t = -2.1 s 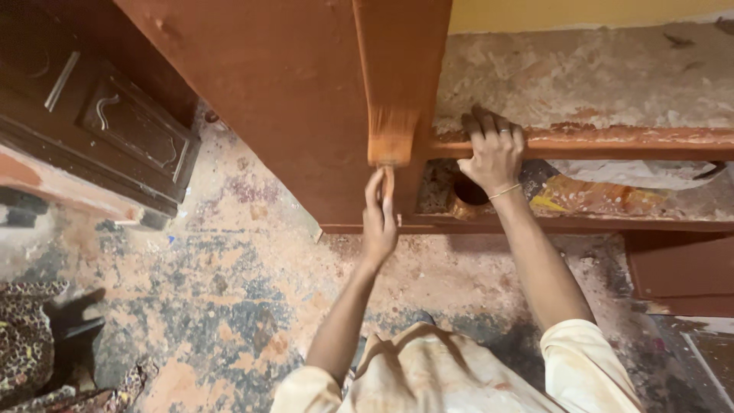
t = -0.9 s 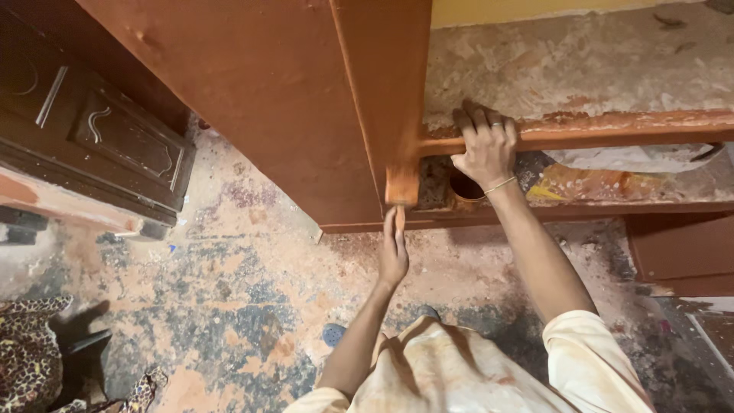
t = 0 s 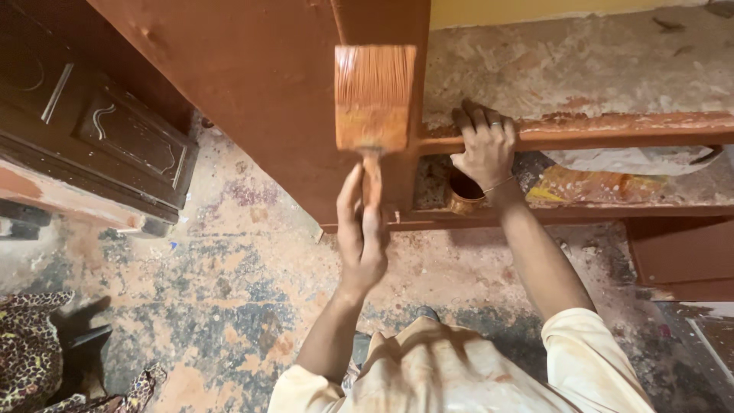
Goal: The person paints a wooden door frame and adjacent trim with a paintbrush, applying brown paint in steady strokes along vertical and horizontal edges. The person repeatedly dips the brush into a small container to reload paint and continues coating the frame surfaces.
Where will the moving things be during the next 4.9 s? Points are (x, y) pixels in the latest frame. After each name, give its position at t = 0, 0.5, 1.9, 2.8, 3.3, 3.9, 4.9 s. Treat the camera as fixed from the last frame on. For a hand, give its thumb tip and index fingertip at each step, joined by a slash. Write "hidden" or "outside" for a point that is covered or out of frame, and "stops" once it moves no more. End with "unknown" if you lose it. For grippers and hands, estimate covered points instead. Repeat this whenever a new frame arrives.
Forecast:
wide paintbrush with brown paint: (372, 132) (397, 243) (388, 223) (394, 200) (555, 188) (421, 192) (378, 185)
left hand: (372, 209)/(356, 174) (397, 257)/(404, 260) (387, 253)/(388, 244) (416, 259)/(399, 229) (390, 231)/(382, 206) (375, 199)/(357, 172) (324, 178)/(317, 155)
right hand: (463, 138)/(460, 111) (466, 145)/(459, 116) (462, 144)/(458, 115) (402, 232)/(401, 214) (551, 211)/(546, 203) (439, 223)/(433, 220) (393, 220)/(390, 216)

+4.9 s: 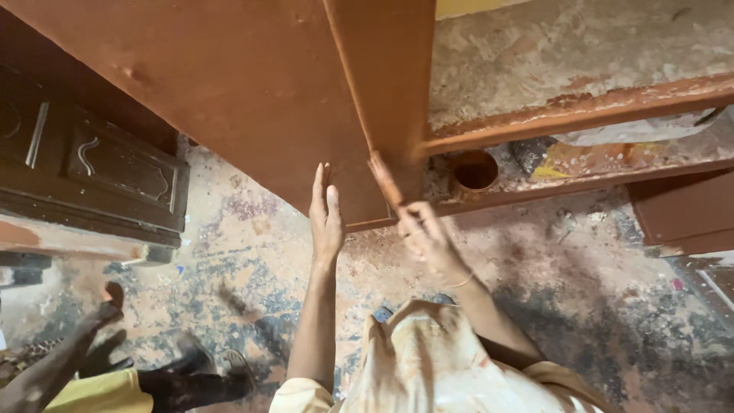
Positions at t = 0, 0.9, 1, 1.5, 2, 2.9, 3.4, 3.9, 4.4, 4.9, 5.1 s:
wide paintbrush with brown paint: (389, 187) (414, 196) (459, 172) outside (516, 174) (515, 165) (604, 158) (649, 161) (553, 168) (679, 148) (565, 164)
left hand: (333, 188)/(322, 165) (357, 189)/(349, 170) (368, 187)/(359, 167) (388, 177)/(370, 156) (431, 186)/(401, 164) (492, 143)/(480, 115) (510, 141)/(492, 111) (521, 144)/(504, 119) (506, 139)/(494, 121) (512, 141)/(501, 118) (512, 139)/(503, 116)
right hand: (409, 220)/(405, 217) (433, 233)/(429, 224) (472, 209)/(469, 199) (725, 171)/(725, 166) (536, 201)/(526, 199) (516, 213)/(515, 196) (598, 207)/(609, 180) (613, 215)/(635, 198) (562, 216)/(563, 194) (644, 182)/(657, 186) (562, 210)/(568, 188)

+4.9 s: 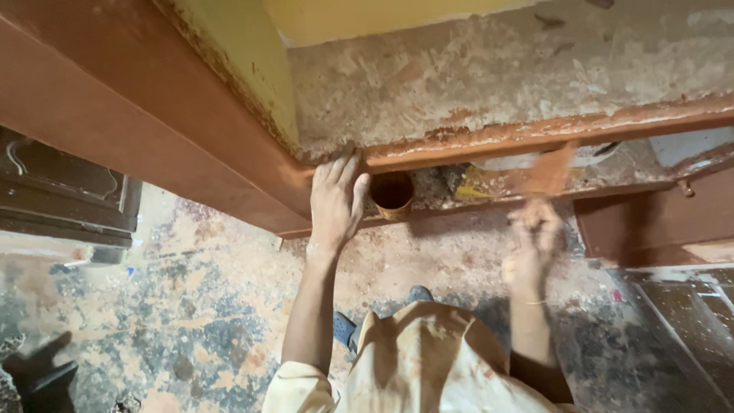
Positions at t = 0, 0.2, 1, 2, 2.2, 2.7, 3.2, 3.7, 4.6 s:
wide paintbrush with brown paint: (545, 181) (438, 194) (469, 188) (511, 178) (393, 200) (570, 195) (385, 210) (576, 191) (581, 192)
left hand: (365, 173)/(356, 149) (363, 171)/(358, 147) (369, 169)/(360, 144) (367, 173)/(354, 144) (361, 172)/(350, 142) (369, 182)/(348, 145) (375, 191)/(352, 149) stops
right hand: (516, 213)/(525, 218) (434, 240)/(439, 218) (454, 228)/(464, 211) (480, 210)/(495, 205) (398, 244)/(397, 228) (540, 228)/(561, 215) (400, 251)/(399, 234) (542, 221)/(558, 212) (545, 227)/(557, 221)

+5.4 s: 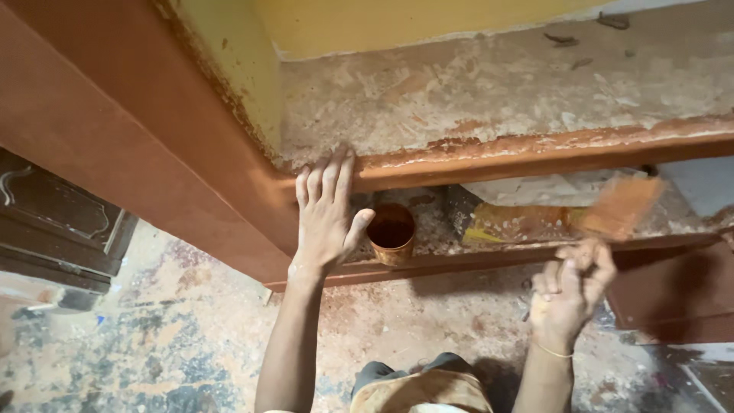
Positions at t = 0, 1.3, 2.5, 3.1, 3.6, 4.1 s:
wide paintbrush with brown paint: (614, 218) (422, 218) (403, 202) (219, 198) (315, 273) (186, 133)
left hand: (378, 208)/(348, 153) (375, 183)/(357, 138) (251, 215)/(234, 166) (166, 200)/(205, 170) (179, 206)/(227, 179) (180, 208)/(227, 179)
right hand: (569, 261)/(592, 244) (433, 271)/(433, 243) (377, 250)/(394, 228) (234, 274)/(228, 232) (316, 305)/(321, 280) (206, 235)/(202, 176)

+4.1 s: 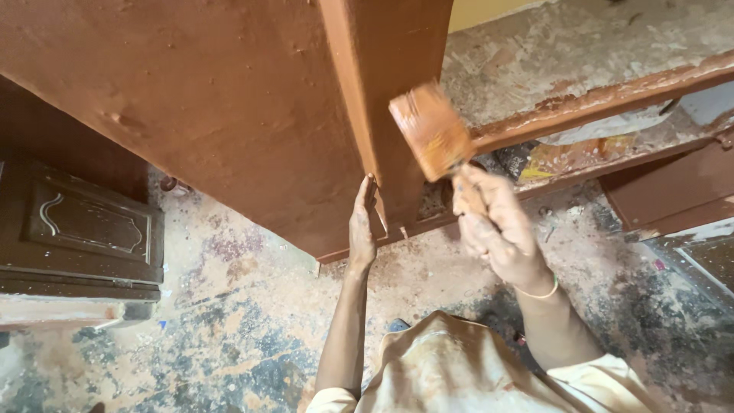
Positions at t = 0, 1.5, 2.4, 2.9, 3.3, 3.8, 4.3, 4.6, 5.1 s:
wide paintbrush with brown paint: (439, 147) (419, 203) (431, 198) (630, 154) (412, 226) (421, 194) (423, 211) (458, 124) (413, 249)
left hand: (360, 206)/(366, 176) (358, 207)/(359, 181) (371, 203)/(362, 176) (378, 203)/(362, 178) (368, 209)/(363, 182) (362, 219)/(362, 188) (363, 216)/(366, 189) (365, 214)/(369, 188) (355, 224)/(359, 198)
right hand: (474, 215)/(466, 175) (446, 241)/(438, 225) (458, 232)/(451, 214) (614, 179)/(612, 172) (439, 264)/(434, 237) (438, 238)/(436, 211) (444, 250)/(437, 218) (488, 210)/(489, 156) (423, 277)/(420, 248)

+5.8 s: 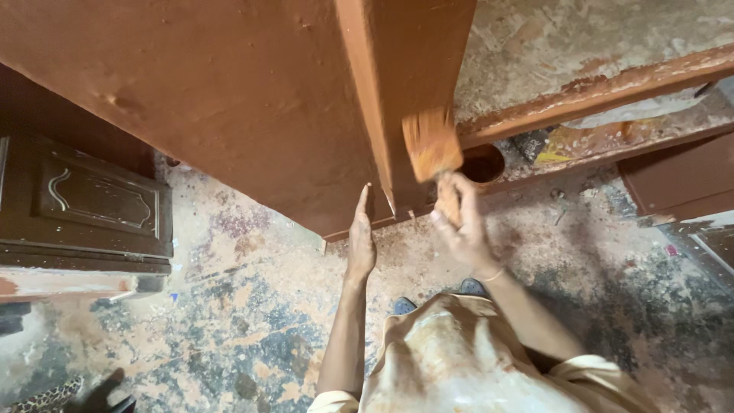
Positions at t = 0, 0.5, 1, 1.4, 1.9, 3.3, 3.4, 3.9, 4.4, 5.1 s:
wide paintbrush with brown paint: (437, 158) (474, 196) (462, 179) (469, 174) (479, 167) (251, 168) (287, 158) (218, 192) (208, 130) (239, 178)
left hand: (362, 214)/(366, 186) (421, 226)/(412, 200) (467, 205)/(445, 181) (464, 196)/(441, 177) (436, 213)/(423, 200) (163, 198)/(137, 170) (164, 199)/(140, 169) (155, 196)/(143, 162) (157, 193)/(147, 163) (167, 201)/(162, 169)
right hand: (432, 211)/(442, 179) (484, 236)/(486, 213) (470, 180)/(466, 176) (458, 169)/(458, 166) (498, 190)/(487, 179) (279, 210)/(274, 189) (306, 200)/(303, 177) (243, 225)/(241, 208) (239, 191)/(236, 159) (260, 215)/(254, 192)

